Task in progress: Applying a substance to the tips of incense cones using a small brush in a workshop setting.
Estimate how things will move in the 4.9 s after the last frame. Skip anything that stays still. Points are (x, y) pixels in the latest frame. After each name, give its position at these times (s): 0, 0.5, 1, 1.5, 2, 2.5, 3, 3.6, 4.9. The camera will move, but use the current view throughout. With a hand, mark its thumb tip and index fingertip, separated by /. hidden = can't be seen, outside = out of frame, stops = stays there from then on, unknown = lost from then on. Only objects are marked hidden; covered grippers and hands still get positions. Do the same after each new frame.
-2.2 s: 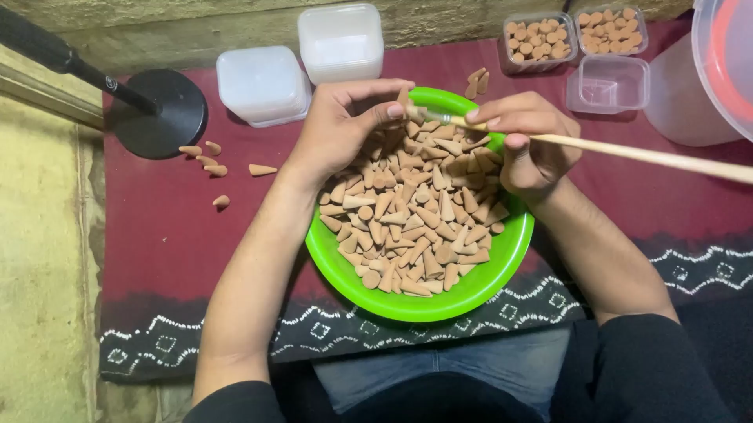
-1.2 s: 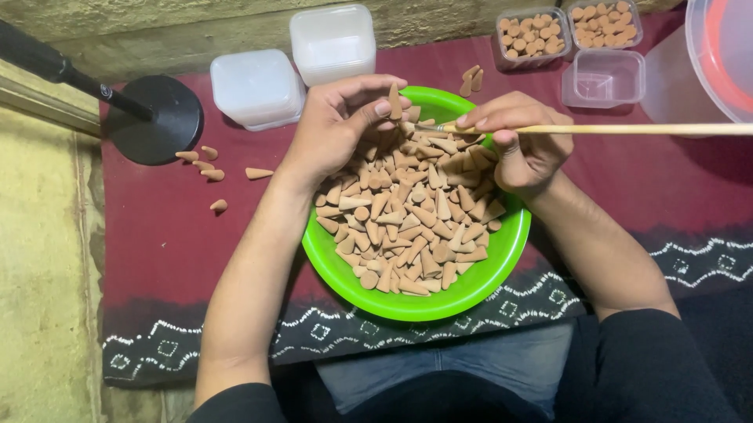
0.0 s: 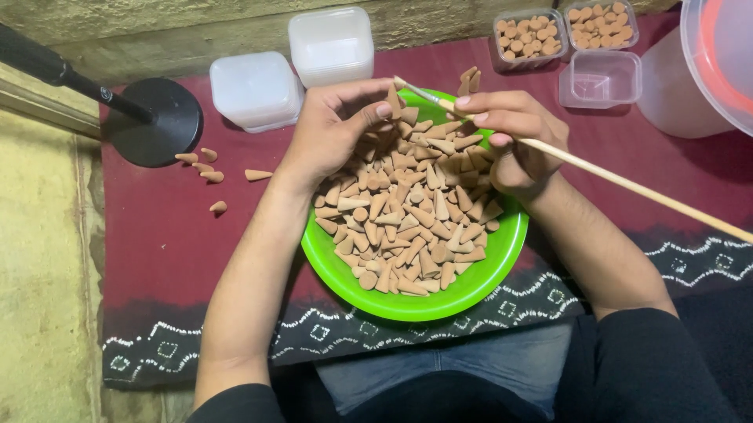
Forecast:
long wooden paintbrush: (574, 160) (577, 153) (575, 140) (576, 150) (575, 140) (576, 144) (577, 116) (576, 71) (575, 133)
tan incense cone: (394, 102) (396, 107) (394, 102) (392, 97) (385, 96) (393, 114) (395, 117) (398, 124) (394, 113)
left hand: (392, 107)/(400, 81) (392, 110)/(405, 88) (397, 107)/(405, 84) (394, 106)/(403, 80) (396, 112)/(397, 81) (403, 127)/(399, 100) (402, 129)/(396, 105) (403, 134)/(400, 112) (405, 130)/(396, 112)
right hand: (501, 133)/(482, 120) (500, 138)/(476, 127) (499, 143)/(469, 128) (501, 134)/(477, 124) (502, 124)/(478, 115) (503, 130)/(478, 121) (514, 120)/(491, 110) (521, 88)/(496, 89) (522, 130)/(493, 118)

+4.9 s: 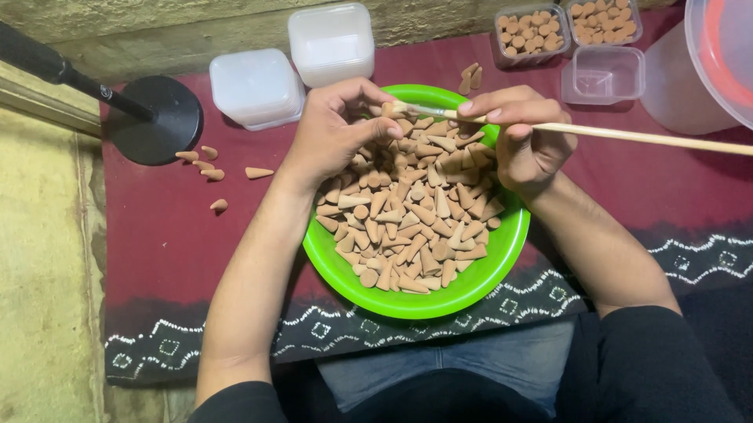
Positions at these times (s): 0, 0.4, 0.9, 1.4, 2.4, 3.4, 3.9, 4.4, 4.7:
long wooden paintbrush: (576, 130) (585, 144) (586, 154) (587, 144) (606, 91) (490, 98) (480, 115) (501, 139) (550, 176)
tan incense cone: (394, 110) (398, 110) (397, 110) (399, 118) (400, 117) hidden hidden hidden (246, 184)
left hand: (405, 127)/(396, 110) (403, 127)/(395, 107) (407, 128)/(397, 98) (412, 131)/(407, 101) (404, 131)/(395, 103) (372, 97)/(373, 99) (225, 174)/(207, 187) (311, 202)/(288, 175) (340, 246)/(303, 199)
right hand: (522, 127)/(494, 115) (522, 138)/(498, 127) (531, 155)/(505, 136) (528, 153)/(496, 136) (544, 125)/(517, 126) (477, 109)/(489, 64) (465, 112)/(472, 76) (475, 98)/(466, 101) (536, 163)/(524, 182)

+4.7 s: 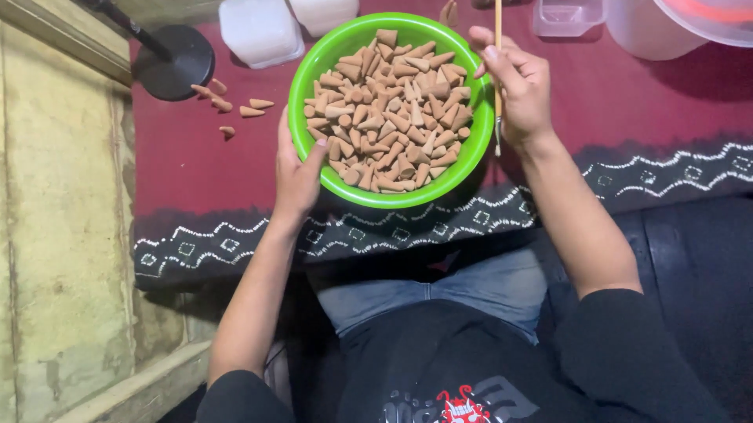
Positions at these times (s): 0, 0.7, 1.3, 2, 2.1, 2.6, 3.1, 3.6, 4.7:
long wooden paintbrush: (498, 65) (578, 125) (520, 113) (544, 102) (576, 106) (584, 95) outside (470, 17) (492, 16)
green bowl of incense cones: (391, 110) (400, 161) (407, 162) stops
tan incense cone: hidden hidden hidden (395, 121) (389, 129) (376, 113) (373, 68) stops
left hand: (323, 139)/(293, 100) (324, 161)/(312, 115) (407, 94)/(403, 97) (388, 111)/(400, 102) (383, 122)/(394, 110) (381, 126)/(379, 98) (372, 53)/(382, 44) (369, 72)/(375, 40) (370, 66)/(373, 44)
right hand: (485, 52)/(477, 74) (543, 190)/(518, 201) (512, 138)/(507, 143) (528, 129)/(517, 134) (555, 126)/(540, 130) (563, 110)/(562, 121) outside (459, 12)/(461, 14) (460, 19)/(463, 19)

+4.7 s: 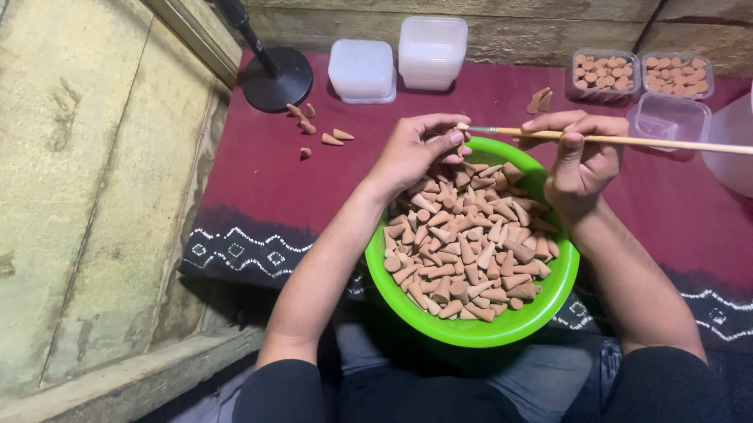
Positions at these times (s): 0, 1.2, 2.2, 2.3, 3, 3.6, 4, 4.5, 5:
long wooden paintbrush: (606, 139) (648, 138) (635, 191) (635, 188) (645, 171) (645, 173) (645, 170) (641, 168) (629, 167)
right hand: (574, 133)/(574, 131) (555, 141)/(554, 135) (551, 161)/(538, 154) (542, 162)/(528, 156) (549, 160)/(533, 156) (555, 152)/(534, 150) (563, 150)/(540, 148) (548, 153)/(531, 151) (546, 156)/(531, 152)

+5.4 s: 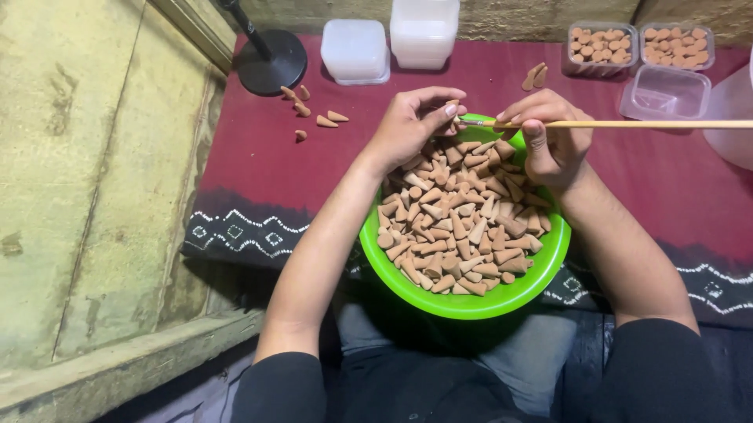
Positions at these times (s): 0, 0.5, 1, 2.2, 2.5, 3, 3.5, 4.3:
long wooden paintbrush: (602, 123) (619, 124) (638, 120) (633, 128) (623, 123) (627, 85) (577, 80) (543, 97)
tan incense cone: (453, 113) (454, 114) (453, 114) (465, 109) (467, 110) (460, 107) (456, 94) (452, 93)
left hand: (455, 106)/(463, 89) (455, 105)/(467, 91) (454, 108)/(467, 98) (469, 108)/(473, 99) (472, 115)/(473, 106) (461, 111)/(468, 104) (451, 88)/(468, 79) (451, 89)/(469, 80)
right hand: (529, 124)/(513, 122) (528, 123)/(512, 121) (530, 119)/(515, 119) (537, 108)/(525, 114) (537, 108)/(524, 112) (513, 90)/(504, 95) (531, 71)/(522, 80) (511, 86)/(510, 91)

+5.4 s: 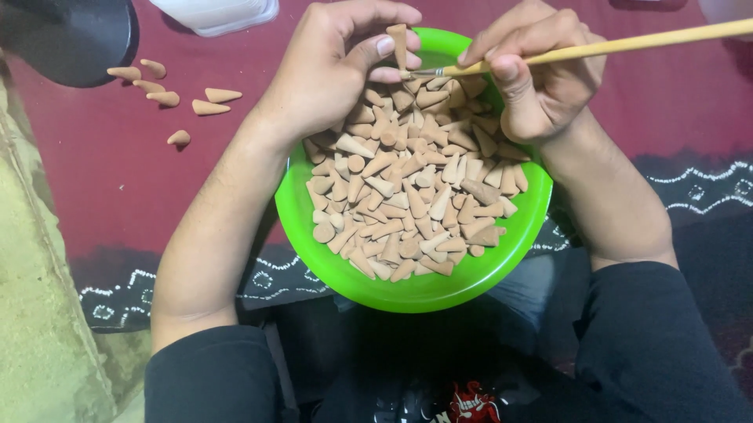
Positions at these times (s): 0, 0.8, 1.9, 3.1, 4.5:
long wooden paintbrush: (576, 52) (588, 51) (594, 56) (600, 60) (607, 64)
left hand: (390, 34)/(419, 19) (393, 38)/(420, 22) (394, 40)/(424, 26) (414, 43)/(419, 28) (410, 40)/(429, 18)
right hand: (502, 48)/(500, 50) (497, 52)/(494, 57) (521, 50)/(510, 48) (563, 53)/(541, 41) (536, 69)/(518, 64)

